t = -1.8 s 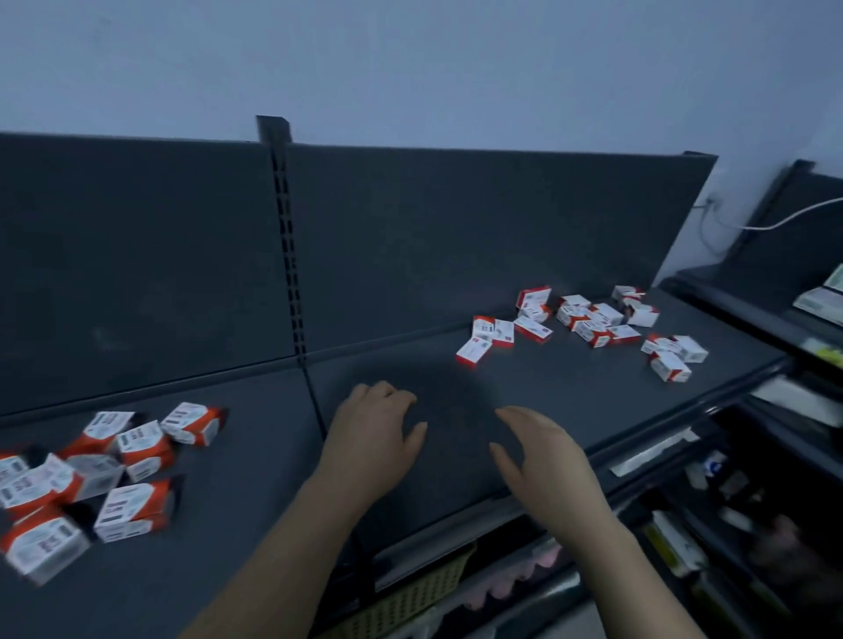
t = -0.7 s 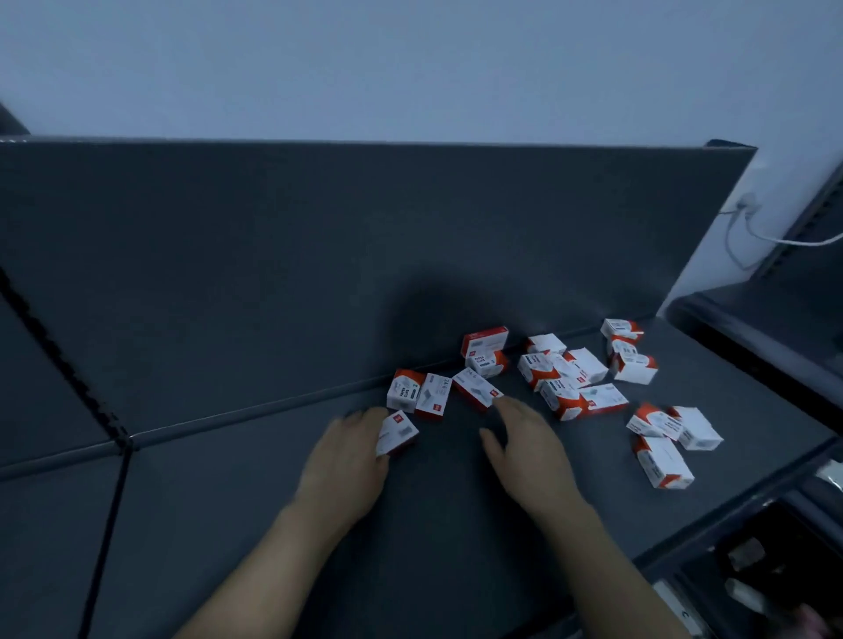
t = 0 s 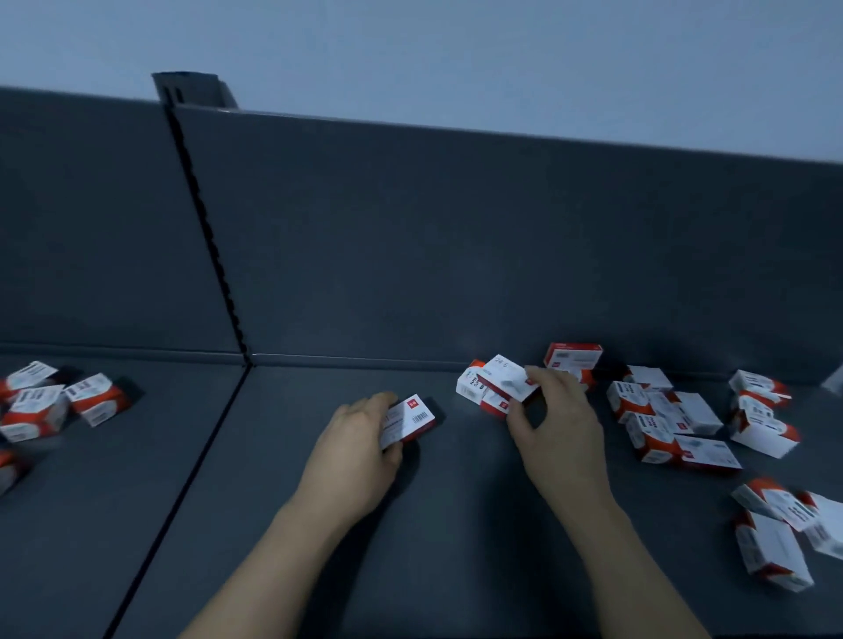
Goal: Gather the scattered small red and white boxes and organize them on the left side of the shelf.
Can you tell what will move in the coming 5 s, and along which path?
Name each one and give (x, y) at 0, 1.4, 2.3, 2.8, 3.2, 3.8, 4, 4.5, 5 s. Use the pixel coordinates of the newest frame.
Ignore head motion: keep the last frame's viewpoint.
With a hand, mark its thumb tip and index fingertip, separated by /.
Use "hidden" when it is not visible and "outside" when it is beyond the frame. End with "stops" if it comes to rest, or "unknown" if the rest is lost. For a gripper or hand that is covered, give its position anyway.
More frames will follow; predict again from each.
flat red and white staple box: (407, 420) outside outside stops
flat red and white staple box: (507, 378) outside outside stops
left hand: (395, 429)/(398, 385) outside outside outside outside outside outside (225, 508)/(266, 466) (437, 403)/(457, 370)
right hand: (516, 401)/(520, 370) outside outside outside outside outside outside/(16, 448) (288, 613)/(325, 563) (479, 487)/(501, 456)

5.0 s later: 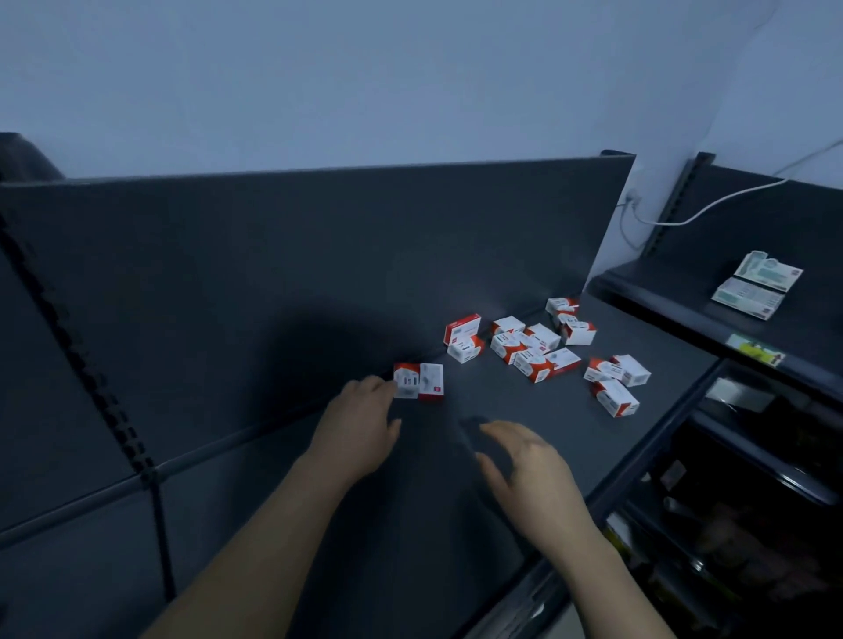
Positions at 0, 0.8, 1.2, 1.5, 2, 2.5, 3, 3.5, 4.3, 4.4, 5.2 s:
orange-red and white paper clip box: (406, 379) (410, 394) (406, 403) (382, 417) outside outside outside hidden hidden hidden hidden
orange-red and white paper clip box: (465, 348) (465, 348) (466, 356) (445, 366) (200, 556) outside outside outside stops
left hand: (402, 413)/(401, 377) (427, 400)/(410, 367) (425, 407)/(399, 371) (405, 421)/(374, 382) outside/(35, 633) outside outside outside (443, 536)/(429, 482) (487, 500)/(468, 454) (559, 381)/(540, 347)
right hand: (476, 456)/(475, 425) (459, 361)/(468, 340) (463, 367)/(460, 335) (444, 382)/(436, 340) (214, 594)/(170, 515) outside outside outside (544, 566)/(536, 507) (577, 531)/(571, 479) (621, 418)/(618, 393)

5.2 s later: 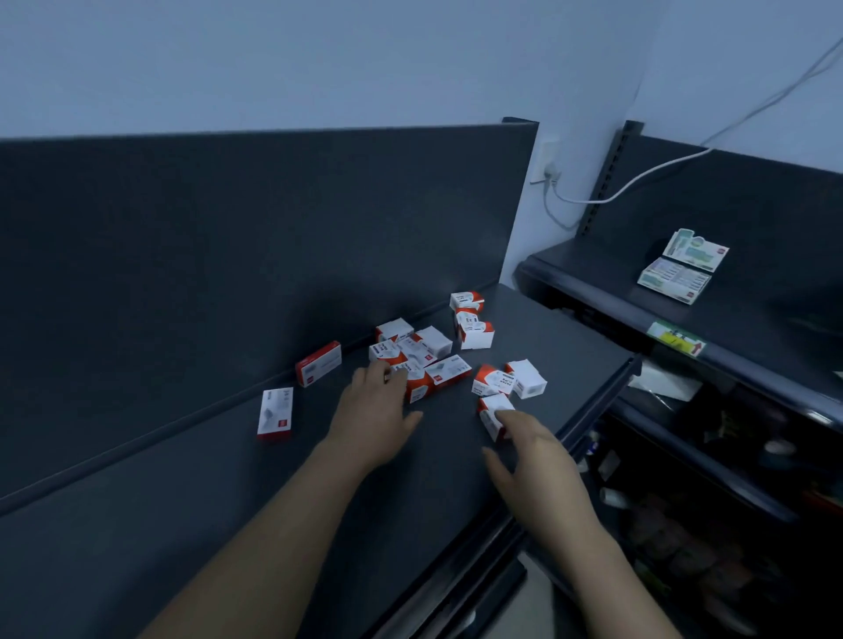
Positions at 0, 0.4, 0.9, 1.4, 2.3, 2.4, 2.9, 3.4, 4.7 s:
orange-red and white paper clip box: (415, 382) (421, 388) (382, 430) (232, 590) hidden hidden hidden hidden hidden
orange-red and white paper clip box: (495, 415) (499, 412) (466, 414) (341, 528) hidden hidden hidden outside hidden
left hand: (424, 406)/(408, 362) (432, 396)/(421, 361) (397, 436)/(374, 379) (259, 606)/(197, 540) unknown
right hand: (487, 452)/(489, 419) (492, 419)/(498, 392) (460, 425)/(462, 393) (345, 516)/(331, 516) unknown

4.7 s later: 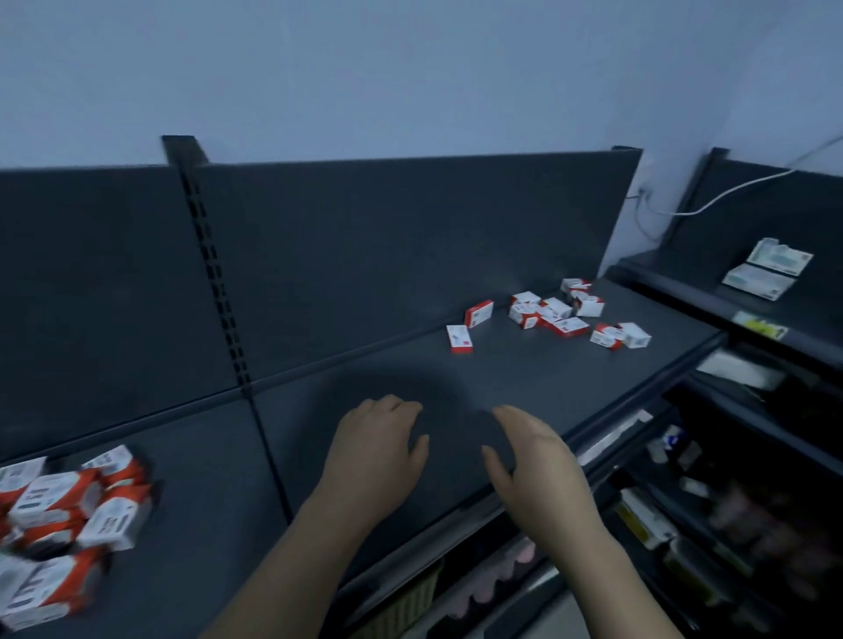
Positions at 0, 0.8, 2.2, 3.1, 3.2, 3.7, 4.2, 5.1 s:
orange-red and white paper clip box: (524, 315) (524, 315) (489, 369) (21, 600) outside outside outside hidden
orange-red and white paper clip box: (607, 336) (607, 336) (544, 353) (201, 494) (159, 510) (62, 513) (53, 508) (76, 510)
left hand: (431, 424)/(428, 394) (550, 339)/(539, 317) (510, 379)/(483, 339) (61, 601)/outside (6, 615)/outside outside outside (352, 448)/(349, 412)
right hand: (485, 446)/(482, 416) (612, 370)/(609, 351) (536, 370)/(529, 340) (220, 515)/(188, 471) (179, 525)/(156, 483) (75, 520)/(55, 481) (85, 504)/(72, 464) (441, 470)/(439, 440)

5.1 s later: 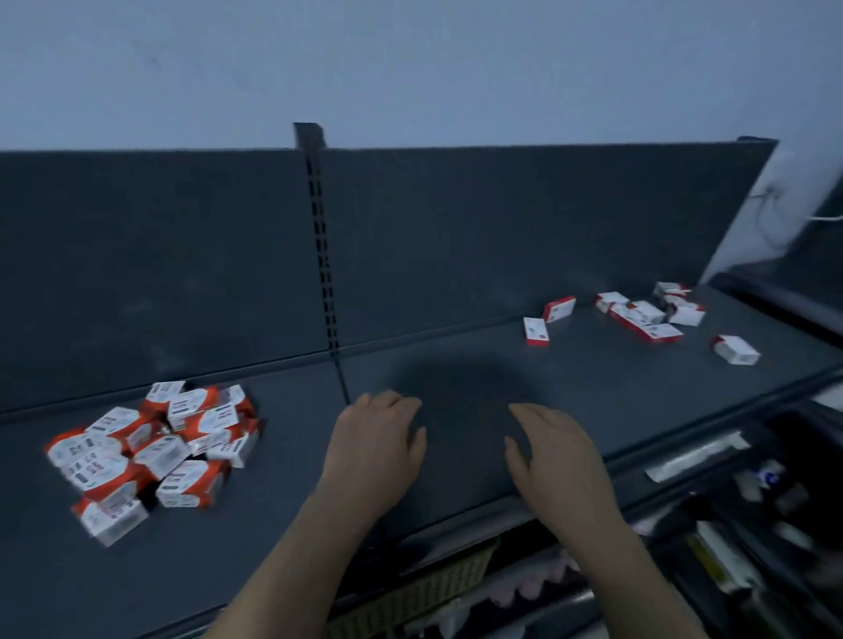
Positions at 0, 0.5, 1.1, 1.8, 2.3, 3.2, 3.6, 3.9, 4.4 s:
flat red and white staple box: (560, 310) (560, 310) (560, 310) (579, 312) (564, 336) (249, 474) outside outside outside
flat red and white staple box: (661, 332) (661, 332) (661, 332) (649, 334) (634, 338) (371, 422) (138, 518) outside outside
left hand: (430, 414)/(428, 382) (602, 376)/(593, 354) (580, 320)/(573, 310) (574, 307)/(577, 304) (566, 334)/(574, 311) (281, 479)/(235, 452) outside outside outside
right hand: (509, 450)/(510, 422) (691, 413)/(685, 391) (685, 351)/(681, 343) (664, 335)/(653, 310) (638, 345)/(637, 326) (384, 435)/(371, 415) (137, 535)/(117, 501) outside outside

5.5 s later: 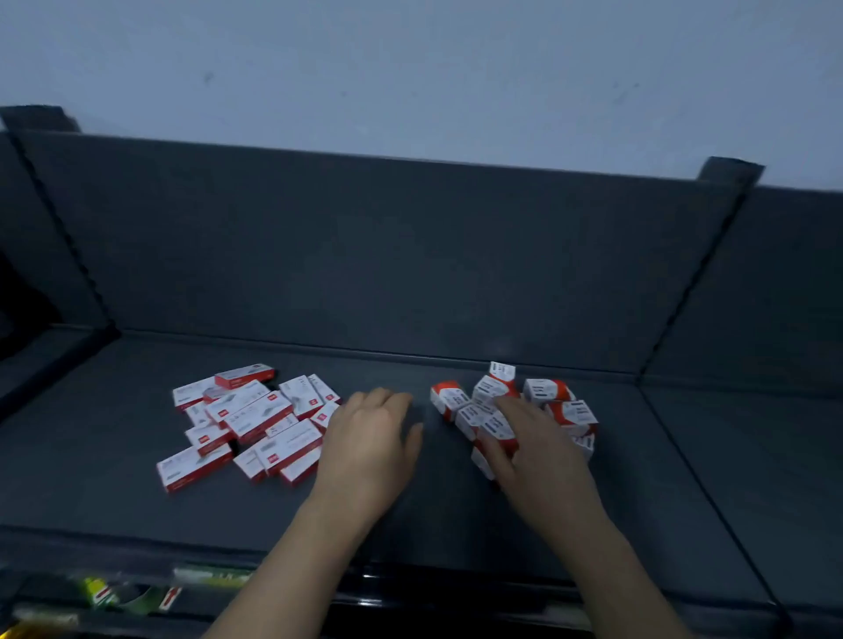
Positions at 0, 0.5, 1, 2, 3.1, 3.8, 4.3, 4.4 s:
flat red and white staple box: outside outside outside outside outside (616, 481) (377, 474) (341, 456)
flat red and white staple box: outside outside outside outside outside (730, 438) (515, 414) (485, 398)
left hand: (418, 417)/(411, 397) (710, 467)/(692, 436) outside outside outside (644, 500)/(614, 448) (397, 487)/(366, 455) (363, 462)/(328, 440)
right hand: (484, 433)/(487, 398) (828, 523)/(835, 480) outside outside outside (738, 465)/(728, 432) (525, 432)/(509, 406) (496, 414)/(479, 388)

